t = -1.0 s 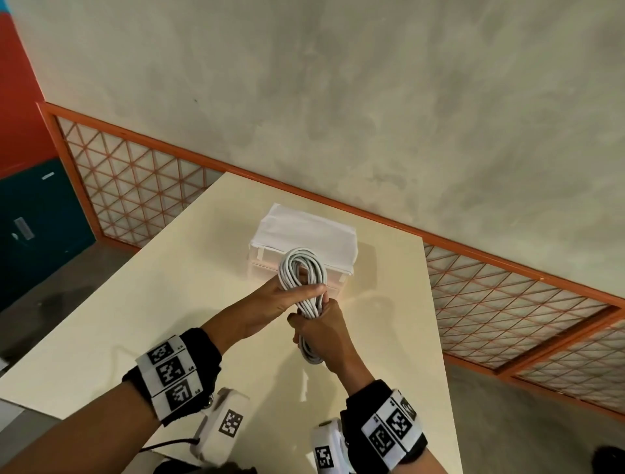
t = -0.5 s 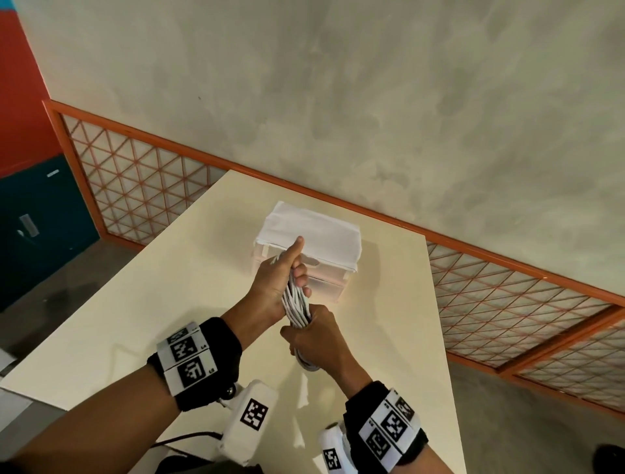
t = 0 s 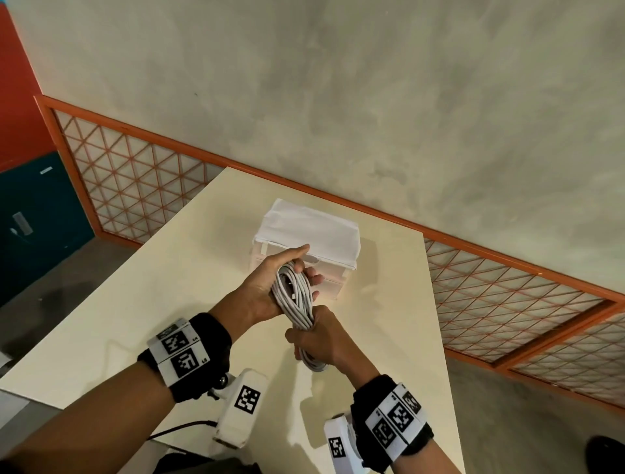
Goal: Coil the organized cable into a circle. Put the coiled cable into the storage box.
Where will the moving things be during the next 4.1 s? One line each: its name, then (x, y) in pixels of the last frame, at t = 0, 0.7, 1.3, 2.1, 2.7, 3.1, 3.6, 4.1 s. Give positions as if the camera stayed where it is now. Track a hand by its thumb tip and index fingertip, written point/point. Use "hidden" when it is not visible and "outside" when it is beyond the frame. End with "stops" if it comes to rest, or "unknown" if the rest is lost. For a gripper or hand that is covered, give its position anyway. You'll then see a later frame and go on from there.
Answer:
coiled gray-white cable: (299, 309) (294, 323) (319, 333) (331, 359) (301, 294) (305, 289) (300, 286) (300, 286)
clear plastic storage box drawer: (311, 286) (311, 286) (311, 286) (291, 285) (283, 298) (279, 292) stops
left hand: (309, 247)/(296, 271) (299, 259)/(283, 279) (270, 272)/(280, 286) (289, 276)/(296, 292) (277, 306)/(285, 318) (280, 304)/(293, 321) (279, 301)/(288, 315) (277, 302)/(288, 313)
right hand: (290, 336)/(300, 341) (275, 344)/(284, 339) (301, 330)/(312, 356) (314, 357)/(319, 377) (282, 285)/(295, 308) (283, 276)/(295, 296) (286, 280)/(318, 279) (282, 285)/(324, 276)

